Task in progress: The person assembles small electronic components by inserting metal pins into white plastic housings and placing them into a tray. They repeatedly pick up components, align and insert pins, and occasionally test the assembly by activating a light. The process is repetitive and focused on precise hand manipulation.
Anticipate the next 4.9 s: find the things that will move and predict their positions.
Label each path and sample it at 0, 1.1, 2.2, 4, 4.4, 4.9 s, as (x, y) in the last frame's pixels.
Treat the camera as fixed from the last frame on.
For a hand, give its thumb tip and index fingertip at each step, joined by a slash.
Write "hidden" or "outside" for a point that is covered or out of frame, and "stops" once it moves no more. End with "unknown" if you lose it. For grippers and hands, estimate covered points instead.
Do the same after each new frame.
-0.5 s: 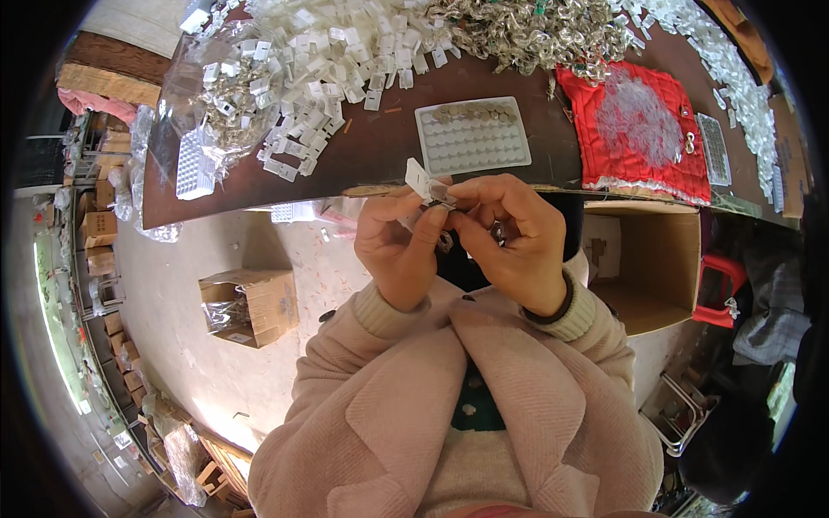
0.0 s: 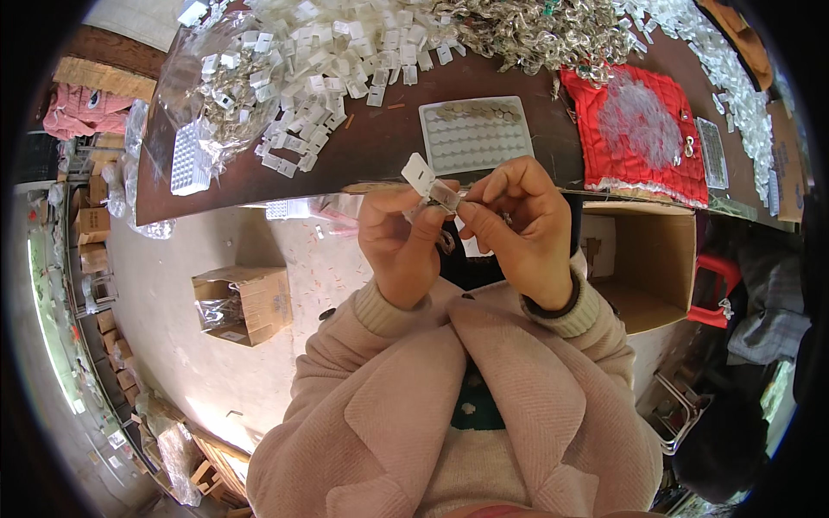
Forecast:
white plastic housing with LED wire string: (429, 184) (431, 164) (424, 158) (440, 217) (438, 217) (479, 215)
left hand: (435, 215)/(409, 198) (419, 183)/(416, 168) (412, 177)/(409, 164) (422, 214)/(438, 202) (417, 208)/(438, 200) (455, 204)/(469, 205)
right hand: (465, 210)/(478, 188) (519, 126)/(516, 115) (466, 139)/(456, 122) (448, 217)/(447, 197) (453, 227)/(445, 215) (525, 218)/(523, 191)

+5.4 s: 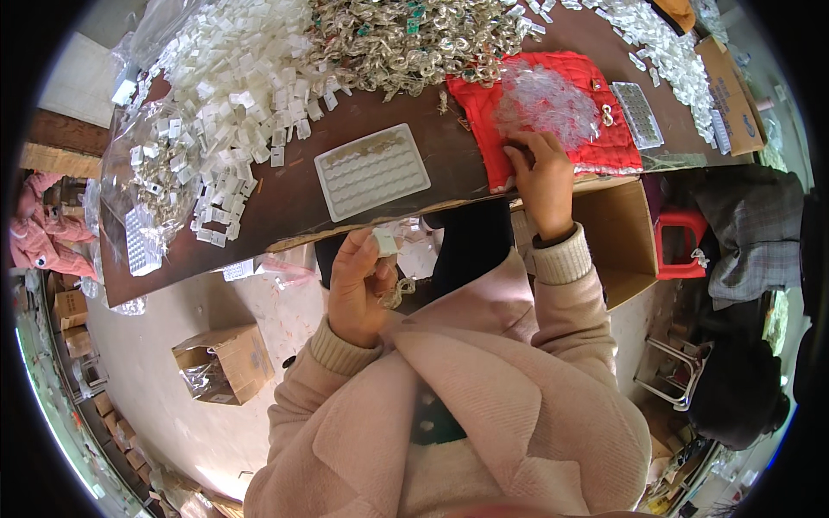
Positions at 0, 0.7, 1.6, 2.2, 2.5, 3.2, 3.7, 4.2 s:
white plastic housing with LED wire string: (385, 242) (388, 249) (347, 263) (269, 310) (293, 303) (350, 290) (389, 285) (304, 293)
white hinged plastic housing: hidden hidden hidden (240, 228) (252, 253) (324, 225) (366, 205) (309, 262)
coiled LED wire with circuit board: hidden hidden hidden hidden hidden hidden (433, 200) (374, 251)
left hand: (366, 244)/(375, 229) (369, 251)/(376, 234) (336, 263)/(334, 249) (237, 279)/(250, 275) (264, 265)/(276, 253) (332, 248)/(341, 239) (370, 219)/(373, 214) (331, 276)/(302, 266)
right hand: (512, 149)/(513, 136) (411, 236)/(406, 233) (361, 250)/(349, 250) (244, 238)/(242, 229) (284, 269)/(263, 266) (476, 120)/(482, 113) (420, 208)/(421, 198) (379, 275)/(370, 211)

